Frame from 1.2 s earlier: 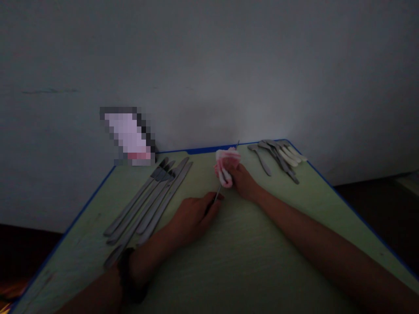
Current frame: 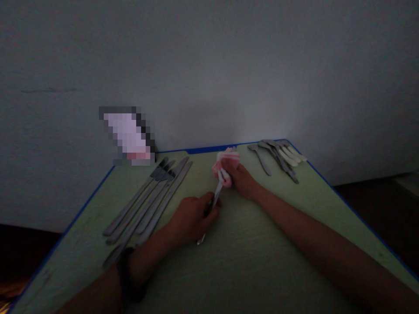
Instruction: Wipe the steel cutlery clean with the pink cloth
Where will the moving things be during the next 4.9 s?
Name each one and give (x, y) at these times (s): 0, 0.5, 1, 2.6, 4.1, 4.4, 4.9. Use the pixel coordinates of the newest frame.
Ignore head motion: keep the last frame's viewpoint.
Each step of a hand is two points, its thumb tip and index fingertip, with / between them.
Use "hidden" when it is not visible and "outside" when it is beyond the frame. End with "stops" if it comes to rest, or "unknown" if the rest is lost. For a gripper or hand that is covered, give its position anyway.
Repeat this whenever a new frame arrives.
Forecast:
steel table knife: (218, 190) (221, 190) (218, 191) (217, 197) (219, 200) (216, 194) (217, 192)
pink cloth: (226, 165) (231, 163) (228, 165) (227, 165) (236, 160) (231, 162) (224, 164)
left hand: (217, 208)/(219, 207) (217, 207)/(223, 202) (218, 204)/(223, 204) (219, 210)/(209, 223) (219, 216)/(206, 228) (217, 203)/(210, 225) (218, 202)/(209, 224)
right hand: (224, 160)/(217, 170) (231, 156)/(223, 164) (224, 162)/(218, 166) (222, 163)/(217, 169) (241, 149)/(230, 156) unknown

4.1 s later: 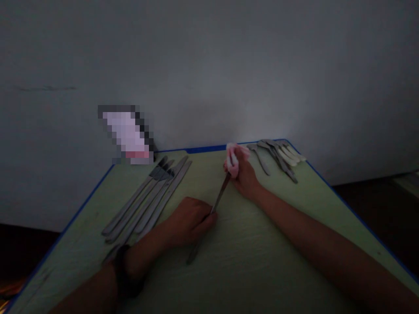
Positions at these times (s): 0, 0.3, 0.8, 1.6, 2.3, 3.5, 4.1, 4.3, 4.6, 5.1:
steel table knife: (218, 200) (215, 193) (216, 191) (215, 197) (216, 200) (230, 198) (225, 178) (227, 181) (231, 179) (228, 170)
pink cloth: (235, 160) (231, 161) (223, 163) (225, 163) (230, 161) (238, 158) (231, 158) (230, 160) stops
left hand: (218, 216)/(205, 227) (216, 202)/(209, 224) (217, 201)/(208, 223) (219, 207)/(207, 226) (219, 211)/(204, 228) (228, 236)/(222, 247) (219, 200)/(227, 194) (226, 222)/(232, 198) (227, 222)/(234, 204) (222, 201)/(221, 215)

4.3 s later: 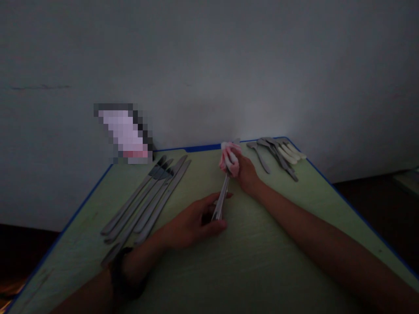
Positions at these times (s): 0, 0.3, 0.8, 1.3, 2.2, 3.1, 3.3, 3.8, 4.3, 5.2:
steel table knife: (227, 180) (230, 178) (227, 169) (222, 160) (225, 160) (221, 160) (227, 177) (221, 174) (220, 171) (227, 171)
pink cloth: (229, 159) (231, 157) (228, 158) (218, 170) (216, 170) (216, 171) (227, 163) (224, 162) (224, 163) (260, 135)
left hand: (226, 221)/(231, 196) (227, 221)/(233, 203) (222, 200)/(221, 213) (220, 199)/(218, 203) (214, 189)/(213, 204) (217, 199)/(211, 213) (218, 211)/(211, 218) (217, 203)/(212, 216) (210, 195)/(213, 184) (211, 195)/(215, 186)
right hand: (234, 150)/(224, 158) (235, 148)/(223, 159) (229, 153)/(223, 164) (215, 170)/(218, 178) (210, 175)/(217, 183) (210, 171)/(214, 178) (223, 160)/(220, 169) (226, 157)/(223, 173) (220, 163)/(219, 169) (264, 126)/(251, 141)

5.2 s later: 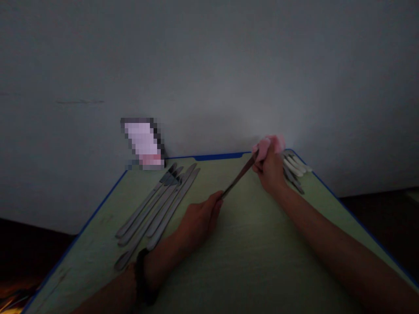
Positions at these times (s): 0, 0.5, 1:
steel table knife: (236, 181) (217, 167) (230, 176)
pink cloth: (268, 147) (242, 157) hidden
left hand: (221, 203)/(224, 194) (206, 186)/(215, 186) (217, 195)/(221, 199)
right hand: (273, 139)/(260, 152) (247, 153)/(237, 167) unknown

